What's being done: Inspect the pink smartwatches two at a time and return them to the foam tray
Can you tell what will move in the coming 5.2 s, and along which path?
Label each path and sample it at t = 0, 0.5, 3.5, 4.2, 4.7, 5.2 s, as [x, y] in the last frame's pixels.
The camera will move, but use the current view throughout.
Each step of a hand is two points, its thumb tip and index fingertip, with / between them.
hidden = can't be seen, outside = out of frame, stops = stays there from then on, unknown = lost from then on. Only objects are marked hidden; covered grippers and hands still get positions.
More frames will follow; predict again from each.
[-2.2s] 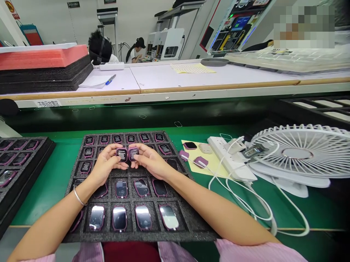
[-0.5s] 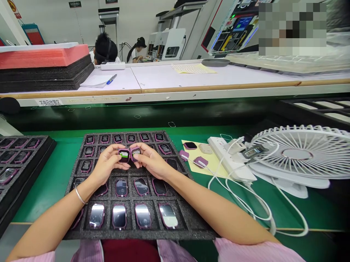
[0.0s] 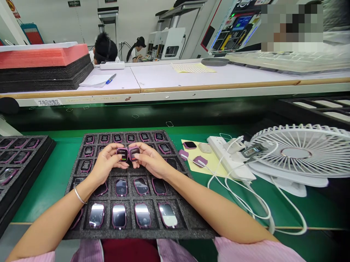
pink smartwatch: [122, 154] [122, 153] hidden [111, 123] [119, 126] [120, 127]
pink smartwatch: [134, 153] [134, 152] [126, 163] [130, 127] [137, 128] [139, 126]
right hand: [132, 155]/[130, 147] [133, 157]/[129, 146] [126, 168]/[122, 153] [131, 122]/[127, 121] [142, 120]/[131, 120] [140, 131]/[135, 118]

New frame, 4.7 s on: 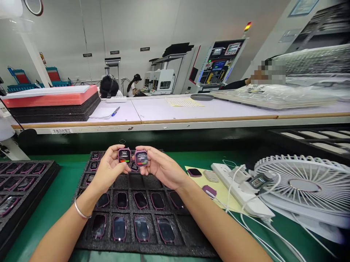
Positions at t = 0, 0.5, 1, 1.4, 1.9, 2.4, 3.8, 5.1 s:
pink smartwatch: [125, 155] [127, 157] [127, 157] [127, 157] [128, 158] [127, 158] [130, 161] [123, 110]
pink smartwatch: [142, 158] [144, 157] [144, 156] [144, 156] [145, 157] [144, 158] [146, 158] [147, 109]
left hand: [130, 162]/[125, 148] [130, 163]/[126, 148] [130, 163]/[127, 147] [130, 164]/[127, 148] [132, 167]/[128, 148] [132, 167]/[127, 149] [129, 165]/[130, 151] [137, 122]/[123, 95]
right hand: [146, 151]/[136, 149] [145, 161]/[140, 149] [145, 165]/[139, 148] [146, 166]/[140, 148] [147, 167]/[140, 148] [146, 167]/[140, 148] [143, 166]/[140, 151] [146, 123]/[142, 96]

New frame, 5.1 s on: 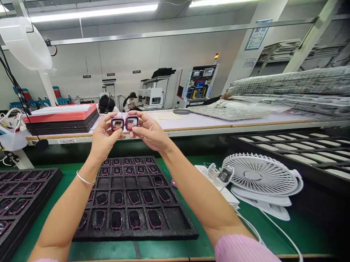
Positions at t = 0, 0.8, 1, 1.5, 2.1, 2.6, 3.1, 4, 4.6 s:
pink smartwatch: [118, 124] [119, 165] [120, 165] [120, 166] [118, 168] [119, 173] [119, 174] [117, 173] [106, 182]
pink smartwatch: [132, 123] [129, 164] [130, 164] [130, 165] [128, 167] [130, 170] [130, 171] [128, 173] [119, 181]
left hand: [126, 131]/[118, 114] [123, 168]/[120, 157] [123, 167]/[121, 158] [121, 167]/[120, 158] [119, 171]/[118, 161] [118, 175]/[119, 167] [117, 173]/[119, 168] [123, 179]/[119, 167] [106, 186]/[108, 173]
right hand: [132, 131]/[129, 115] [130, 167]/[126, 158] [130, 166]/[128, 158] [130, 170]/[128, 159] [129, 172]/[126, 162] [131, 175]/[127, 167] [131, 176]/[127, 168] [129, 179]/[126, 167] [118, 187]/[116, 174]

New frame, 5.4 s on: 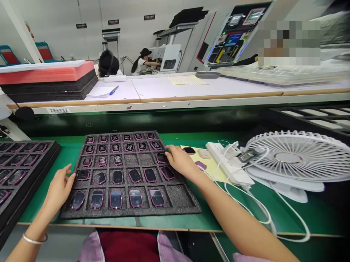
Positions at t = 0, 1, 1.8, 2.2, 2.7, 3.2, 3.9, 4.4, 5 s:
pink smartwatch: [83, 175] [105, 157] [109, 149] [111, 151] [110, 152] [111, 152] stops
pink smartwatch: [161, 157] [141, 149] [125, 148] [124, 151] [124, 152] stops
left hand: [76, 175]/[75, 170] [107, 158]/[104, 159] [117, 151]/[113, 145] [115, 155]/[114, 148] [116, 155]/[114, 147] [115, 156]/[115, 147] [118, 157]/[117, 148] stops
right hand: [166, 152]/[166, 149] [139, 144]/[138, 144] [127, 148]/[123, 143] [127, 153]/[121, 147] [127, 155]/[120, 149] [128, 156]/[121, 149] stops

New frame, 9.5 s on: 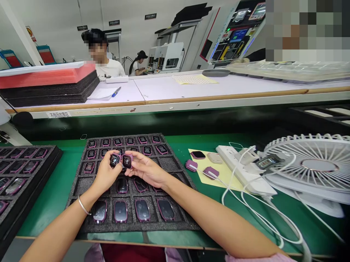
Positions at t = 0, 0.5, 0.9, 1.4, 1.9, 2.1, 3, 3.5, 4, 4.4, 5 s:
pink smartwatch: [114, 160] [115, 160] [115, 161] [116, 161] [116, 161] [116, 161] [116, 161] [116, 161] [117, 157] [115, 152] [120, 140]
pink smartwatch: [127, 161] [127, 162] [127, 162] [127, 162] [128, 163] [128, 162] [128, 163] [128, 162] [131, 158] [131, 153] [136, 138]
left hand: [120, 162]/[119, 153] [120, 163]/[120, 153] [121, 164]/[120, 154] [121, 164]/[120, 153] [122, 164]/[121, 153] [122, 164]/[121, 154] [122, 164]/[121, 154] [122, 164]/[121, 154] [123, 158]/[119, 151] [113, 146]/[116, 141] [120, 144]/[122, 127]
right hand: [132, 163]/[125, 154] [132, 165]/[125, 155] [132, 165]/[125, 155] [133, 165]/[126, 156] [133, 166]/[126, 155] [132, 165]/[126, 156] [133, 166]/[126, 157] [132, 165]/[125, 156] [134, 157]/[128, 150] [134, 147]/[128, 145] [136, 144]/[132, 130]

